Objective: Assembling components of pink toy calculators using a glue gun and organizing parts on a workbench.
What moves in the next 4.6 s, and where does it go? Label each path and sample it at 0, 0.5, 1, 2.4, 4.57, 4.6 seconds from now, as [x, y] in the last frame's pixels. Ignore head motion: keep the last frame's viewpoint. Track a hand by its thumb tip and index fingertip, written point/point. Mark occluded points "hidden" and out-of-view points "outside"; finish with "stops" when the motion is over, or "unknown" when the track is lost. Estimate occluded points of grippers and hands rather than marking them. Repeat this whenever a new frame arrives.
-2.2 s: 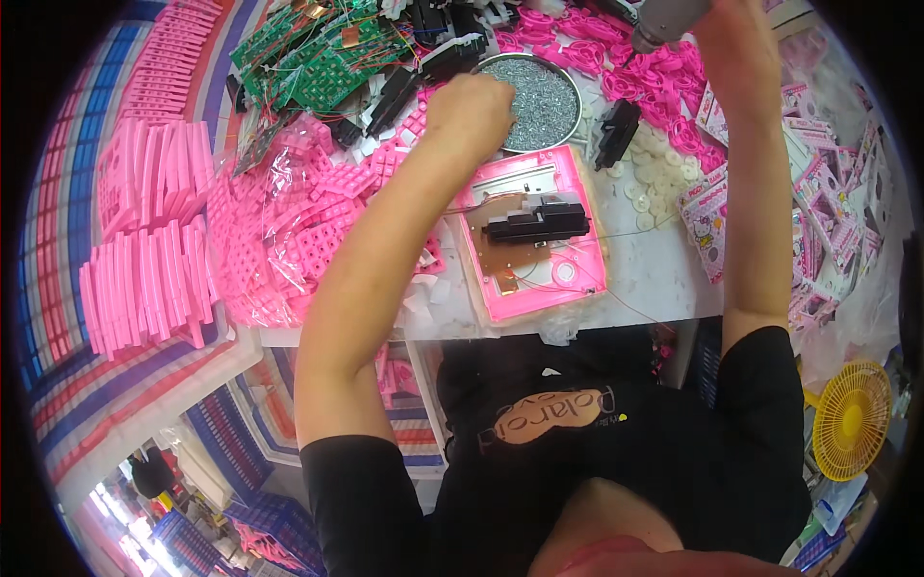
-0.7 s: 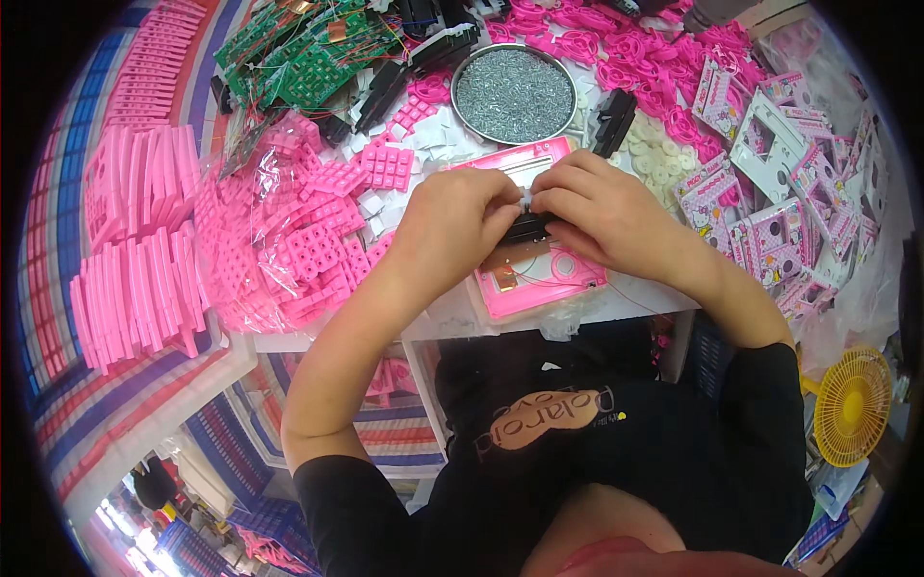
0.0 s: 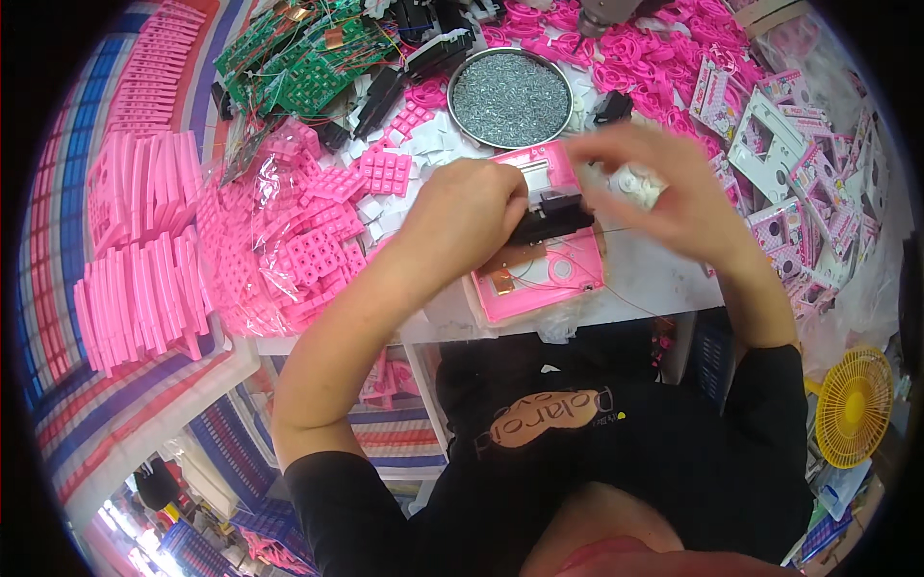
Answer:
gray electric screwdriver: [609, 12] [624, 13] [787, 248] [694, 115] [717, 35] [722, 54]
black and gray roller mechanism: [549, 219] [535, 220] [547, 211] [553, 217] [536, 167] [535, 168]
left hand: [517, 199]/[509, 192] [510, 101]/[496, 99] [538, 237]/[537, 227] [524, 244]/[509, 204] [525, 179]/[520, 175] [524, 183]/[520, 179]
right hand: [594, 198]/[573, 129] outside [657, 276]/[642, 183] [542, 256]/[516, 171] [589, 86]/[557, 38] [594, 102]/[565, 55]

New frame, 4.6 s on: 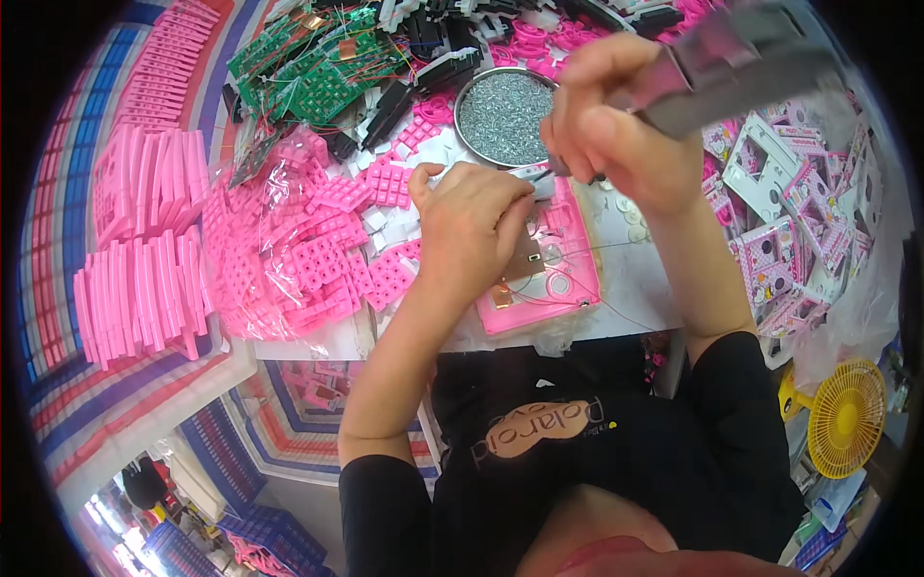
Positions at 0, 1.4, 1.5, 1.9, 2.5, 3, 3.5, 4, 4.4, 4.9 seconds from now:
gray electric screwdriver: [715, 82] [579, 16] outside stops
pink panel with circuit board: [534, 251] [532, 250] [524, 260] [361, 429] hidden hidden hidden hidden hidden hidden
black and gray roller mechanism: [536, 186] [523, 193] [487, 238] [345, 418] hidden hidden hidden hidden hidden hidden
dark pink round knob: hidden hidden hidden hidden [565, 268] [550, 250] stops
pink panel with keypad holes: hidden hidden hidden hidden hidden hidden hidden [117, 184] [48, 255] [403, 228]
left hand: [526, 200]/[523, 196] [513, 209]/[518, 169] [475, 256]/[476, 216] [334, 430]/[315, 394] [548, 284]/[533, 269] [552, 322]/[554, 270] [195, 201]/[121, 213] [136, 189]/[89, 205] [99, 202]/[79, 205] [365, 282]/[314, 222]
right hand: [596, 127]/[571, 83] [579, 29]/[535, 15] [636, 18]/outside [631, 72]/[632, 37] [567, 261]/[576, 249] [552, 233]/[564, 224] [619, 224]/[617, 192] [596, 254]/[591, 235] [638, 223]/[639, 207] [783, 88]/[776, 75]

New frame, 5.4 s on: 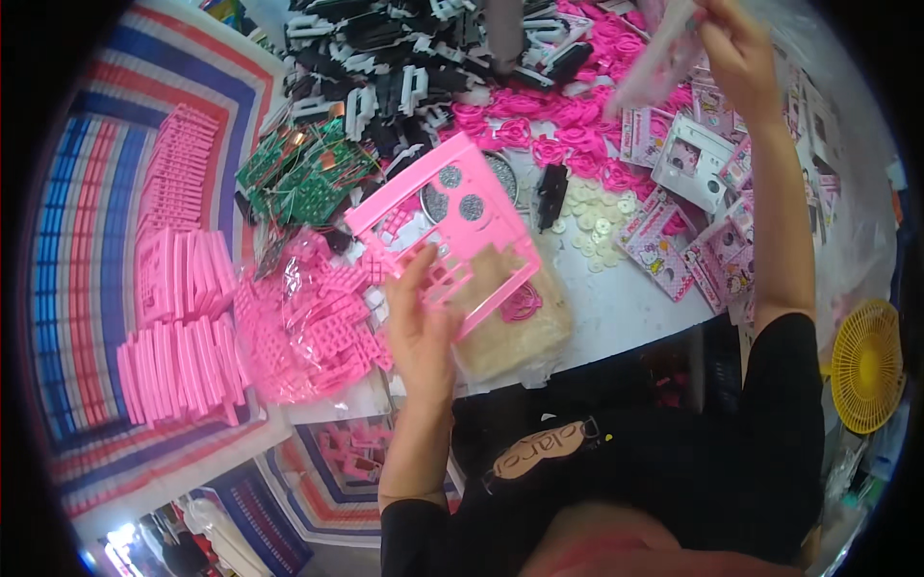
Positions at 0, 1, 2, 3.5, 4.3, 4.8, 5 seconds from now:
pink panel with keypad holes: [445, 235] [444, 265] [452, 273] [451, 304] [457, 312] [428, 302] [430, 305]
Hello Kitty printed faceplate: [658, 61] [440, 293] [449, 296] [452, 328] [455, 332] [426, 317] [433, 323]
left hand: [441, 298]/[423, 251] [470, 316]/[377, 275] [474, 324]/[383, 278] [408, 309]/[392, 300] [376, 300]/[384, 296] [329, 290]/[357, 293] [332, 291]/[362, 305]
right hand: [693, 31]/[673, 1] [467, 333]/[457, 255] [493, 345]/[459, 255] [497, 370]/[447, 285] [492, 340]/[456, 295] [501, 340]/[480, 313] [496, 354]/[485, 331]

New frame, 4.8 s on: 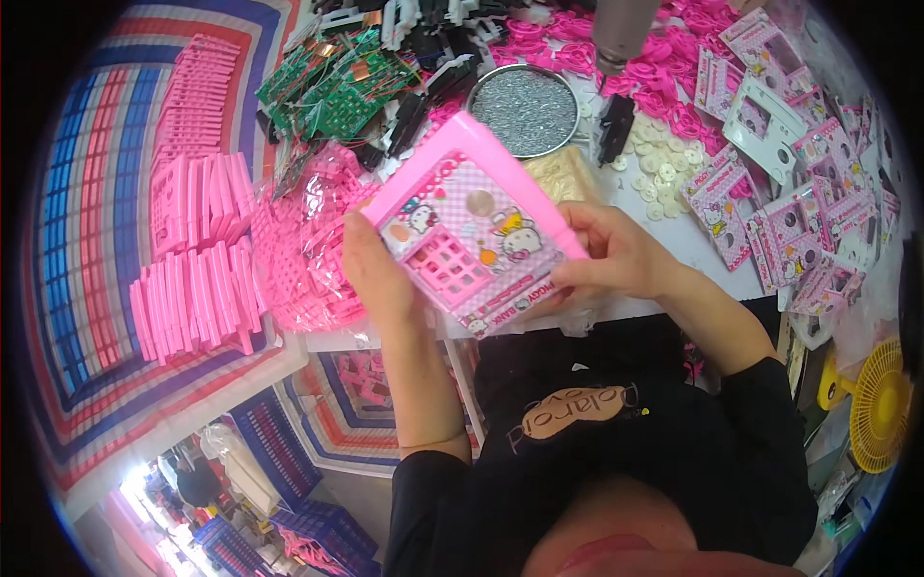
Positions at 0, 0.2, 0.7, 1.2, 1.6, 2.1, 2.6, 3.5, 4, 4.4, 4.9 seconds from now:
pink panel with keypad holes: [474, 224] [476, 226] [483, 214] [488, 203] [503, 191] [516, 140] [548, 232] [541, 229] stops
Hello Kitty printed faceplate: [469, 241] [476, 248] [477, 233] [483, 218] [501, 207] [519, 150] [531, 266] [545, 220] [544, 206] [538, 262] [538, 266]
left hand: [358, 201]/[390, 207] [361, 203]/[396, 220] [360, 201]/[405, 190] [384, 231]/[437, 232] [365, 165]/[430, 174] [490, 248]/[482, 242] [457, 215]/[468, 183] [546, 279]/[553, 255] [560, 300]/[568, 251] [581, 302]/[588, 287] [568, 286]/[571, 274]
right hand: [553, 279]/[531, 244] [543, 293]/[533, 265] [543, 289]/[523, 253] [543, 273]/[528, 225] [567, 251]/[548, 209] [589, 192]/[567, 160] [605, 220]/[570, 177] [581, 207]/[566, 180] [662, 220]/[661, 204] [658, 206]/[656, 194] [637, 192]/[632, 183]

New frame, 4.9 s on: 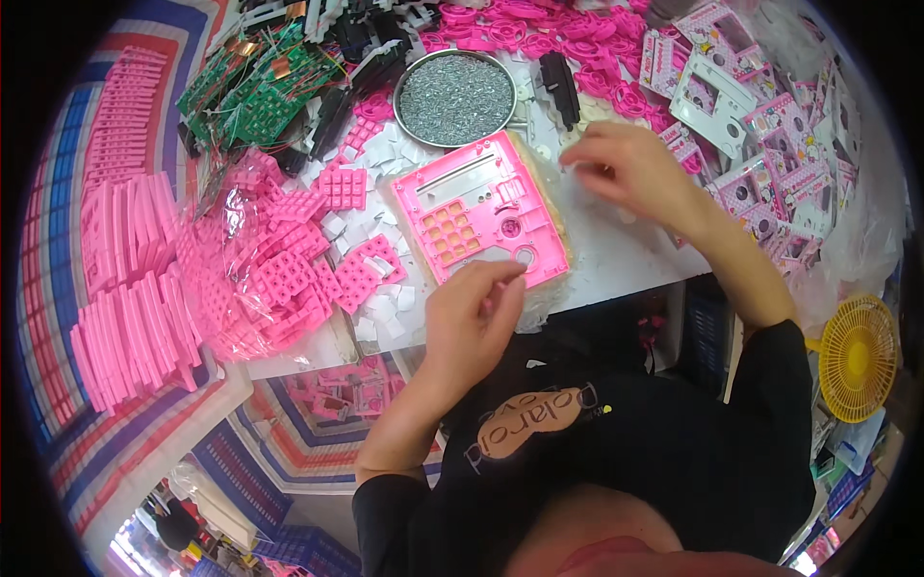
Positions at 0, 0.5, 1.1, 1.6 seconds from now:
small white plastic disc: [567, 164] hidden hidden [515, 230]
left hand: [514, 282]/[517, 268] [503, 265]/[499, 246] [499, 275]/[496, 257] [459, 91]/[445, 96]
right hand: [581, 175]/[575, 167] [533, 239]/[531, 228] [514, 219]/[509, 198] [703, 22]/outside

